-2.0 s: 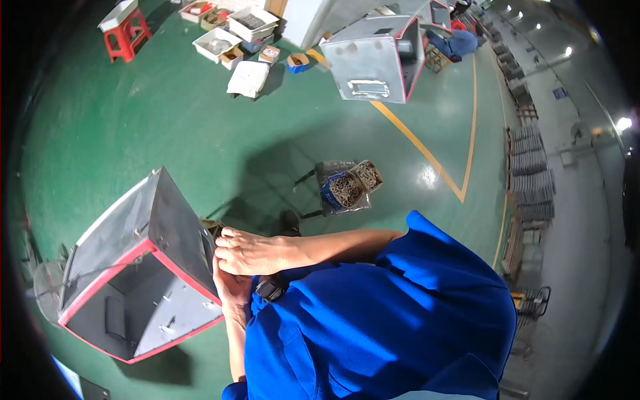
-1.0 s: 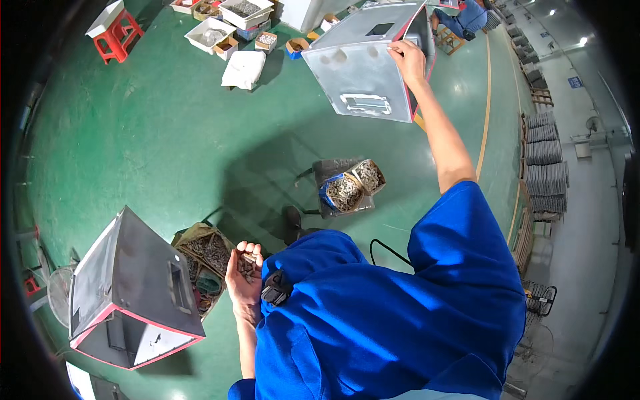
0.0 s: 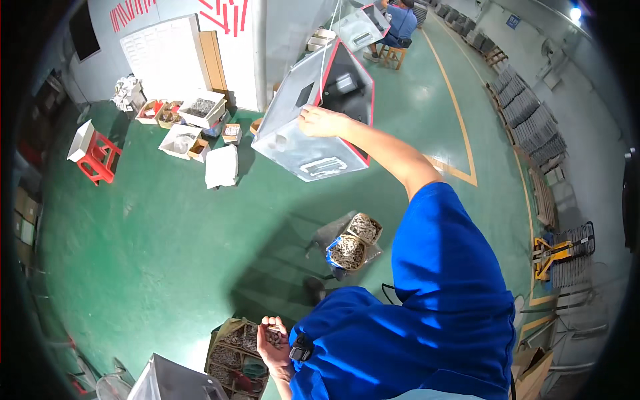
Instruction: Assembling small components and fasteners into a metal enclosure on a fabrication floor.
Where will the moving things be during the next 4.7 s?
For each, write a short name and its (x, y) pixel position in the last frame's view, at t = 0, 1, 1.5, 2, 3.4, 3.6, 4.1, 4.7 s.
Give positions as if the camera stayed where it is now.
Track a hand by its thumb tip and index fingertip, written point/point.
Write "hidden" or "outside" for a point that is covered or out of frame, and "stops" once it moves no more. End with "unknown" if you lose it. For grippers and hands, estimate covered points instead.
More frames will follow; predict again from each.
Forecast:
handful of small beige plugs: (274, 337) (253, 317) (270, 295) (277, 301) hidden (274, 308) (267, 318) (269, 327)
gray metal enclosure with red rim: (318, 112) (304, 169) (291, 221) (291, 221) (307, 166) (303, 174) (299, 177) (292, 180)
left hand: (258, 326)/(265, 320) (228, 310)/(237, 290) (245, 296)/(252, 269) (264, 292)/(268, 276) unknown
right hand: (310, 126)/(308, 120) (309, 147)/(304, 134) (285, 293)/(279, 290) (288, 298)/(285, 294) (315, 187)/(314, 189) (314, 193)/(315, 198) (311, 196)/(312, 199) (298, 199)/(296, 201)

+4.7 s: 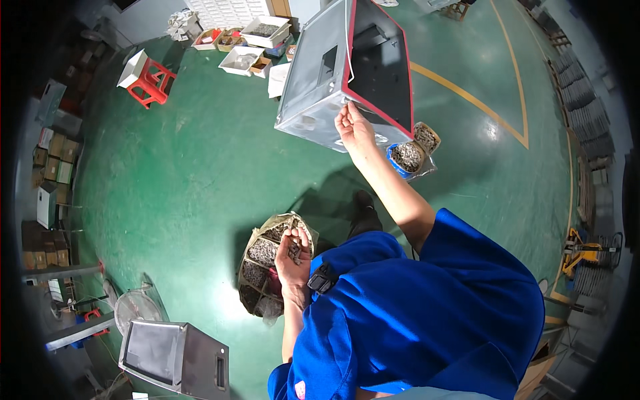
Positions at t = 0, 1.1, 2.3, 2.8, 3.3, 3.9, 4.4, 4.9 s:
handful of small beige plugs: (296, 249) (315, 225) (349, 224) (339, 227) (319, 246) (310, 258) (307, 259) (365, 199)
gray metal enclosure with red rim: (347, 78) (317, 128) (325, 115) (325, 133) (328, 152) (331, 159) (327, 165) (332, 151)
left hand: (282, 238)/(288, 232) (298, 210)/(313, 192) (331, 209)/(336, 197) (322, 217)/(325, 212) (303, 237)/(308, 232) (296, 248)/(301, 244) (294, 248)/(299, 244) (353, 184)/(369, 187)
right hand: (351, 103)/(349, 105) (327, 219)/(322, 213) (308, 12)/(311, 13) (318, 27)/(322, 27) unknown

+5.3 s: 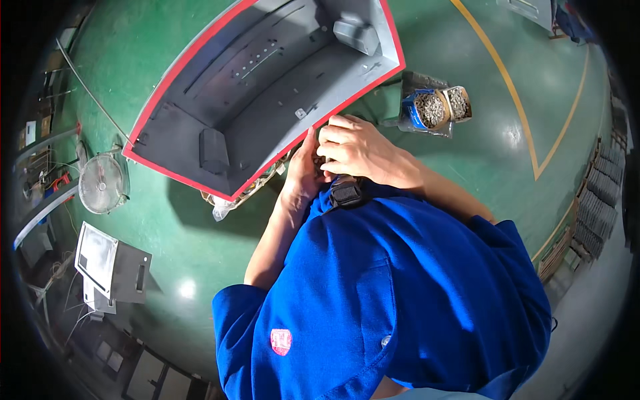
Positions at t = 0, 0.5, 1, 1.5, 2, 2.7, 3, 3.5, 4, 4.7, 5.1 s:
handful of small beige plugs: (319, 163) hidden hidden hidden (330, 143) hidden hidden hidden hidden (313, 132) (334, 92)
left hand: (305, 126)/(330, 142) (320, 121)/(340, 132) (323, 128)/(340, 134) (326, 122)/(341, 130) (328, 118)/(341, 127) (327, 110)/(340, 117) (323, 107)/(337, 117) (317, 98)/(326, 101) (306, 95)/(327, 91) (306, 106)/(318, 110) (327, 67)/(343, 69)
right hand: (330, 167)/(332, 156) (333, 168)/(337, 148) (335, 164)/(335, 152) (339, 155)/(334, 147) (342, 133)/(343, 126) (335, 125)/(340, 115) (332, 131)/(340, 124) (326, 129)/(330, 121) (318, 128)/(323, 122) (320, 118)/(325, 110) (357, 65)/(363, 60)

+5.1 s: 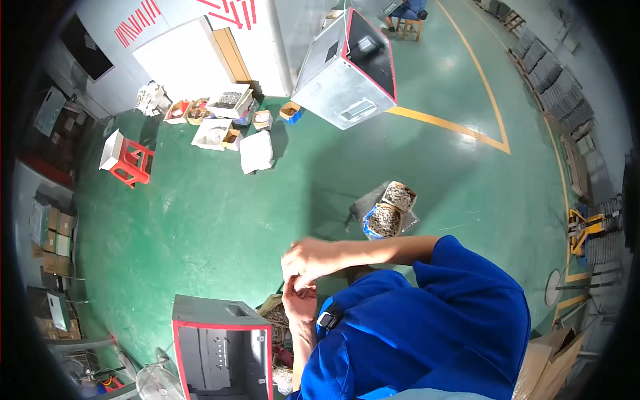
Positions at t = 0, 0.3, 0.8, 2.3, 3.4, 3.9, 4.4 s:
handful of small beige plugs: (300, 291) (303, 268) (299, 250) (310, 241) (318, 252) (314, 268) (319, 259)
gray metal enclosure with red rim: (346, 70) (346, 70) (346, 67) (353, 91) (336, 123) (320, 170) (320, 170)
left hand: (286, 278)/(295, 274) (290, 258)/(297, 257) (288, 240)/(295, 237) (298, 234)/(306, 230) (295, 235)/(313, 238) (298, 253)/(310, 252) (307, 245)/(316, 236)
right hand: (295, 278)/(295, 272) (334, 88)/(332, 92) (339, 81)/(334, 85) (333, 118)/(332, 119) (321, 193)/(316, 180) (312, 249)/(312, 243) (328, 248)/(331, 244)

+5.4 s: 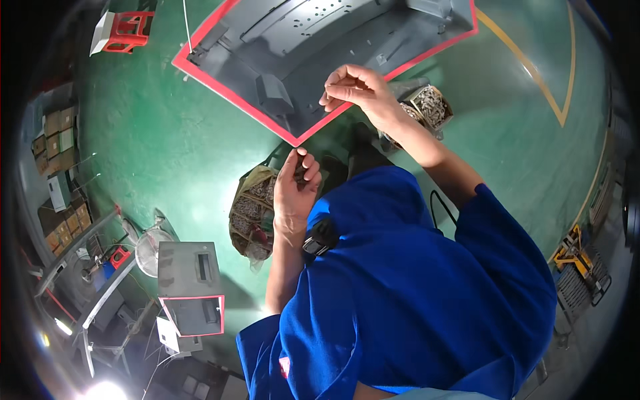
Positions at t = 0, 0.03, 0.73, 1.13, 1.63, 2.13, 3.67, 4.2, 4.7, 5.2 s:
handful of small beige plugs: (301, 174) (303, 171) (327, 170) hidden hidden hidden (307, 137) (331, 136) (338, 137) (351, 127)
gray metal enclosure with red rim: (318, 55) (318, 55) (318, 55) (318, 55) (318, 55) (318, 55) (372, 98) (386, 86) (347, 90) (320, 110)
left hand: (292, 152)/(302, 154) (292, 152)/(301, 154) (321, 147)/(337, 141) (306, 141)/(328, 134) (310, 141)/(320, 140) (305, 155)/(315, 146) (301, 112)/(310, 117) (324, 117)/(335, 122) (330, 121)/(340, 125) (333, 117)/(347, 114)
right hand: (332, 88)/(330, 88) (336, 86)/(333, 87) (328, 143)/(332, 138) (331, 177)/(336, 172) (327, 167)/(323, 159) (322, 177)/(319, 170) (431, 35)/(434, 36) (421, 37)/(418, 38) (363, 66)/(369, 63) (334, 89)/(339, 96)

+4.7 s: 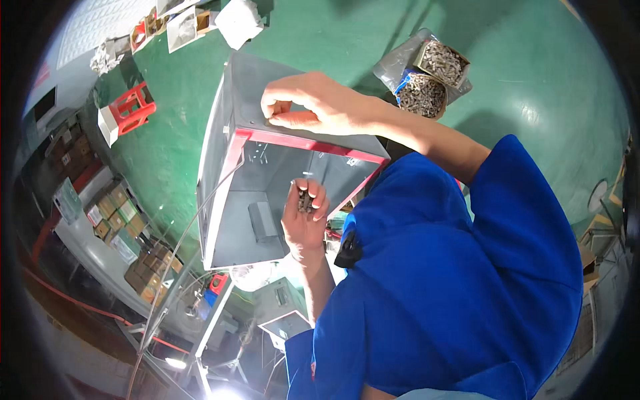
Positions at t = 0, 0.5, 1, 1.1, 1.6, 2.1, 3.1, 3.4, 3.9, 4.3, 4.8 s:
handful of small beige plugs: (305, 202) (319, 179) (321, 192) (323, 194) (315, 189) (290, 177) (298, 193) (301, 199) (315, 204) (328, 209) (335, 200)
gray metal enclosure with red rim: (275, 165) (273, 184) (265, 232) (267, 239) (267, 239) (278, 209) (281, 219) (284, 236) (271, 255) stops
left hand: (292, 187)/(301, 188) (296, 175)/(306, 169) (302, 187)/(306, 181) (303, 189)/(305, 184) (294, 183)/(298, 180) (273, 170)/(274, 162) (283, 190)/(286, 186) (287, 195)/(289, 192) (302, 206)/(303, 191) (312, 201)/(315, 193) (317, 190)/(321, 184)
right hand: (276, 121)/(281, 112) (283, 142)/(297, 140) (337, 194)/(332, 190) (334, 199)/(331, 196) (304, 190)/(306, 184) (236, 143)/(234, 139) (254, 173)/(258, 169) (257, 175)/(262, 167) (310, 227)/(309, 222) (322, 211)/(319, 208) (326, 208)/(325, 204)

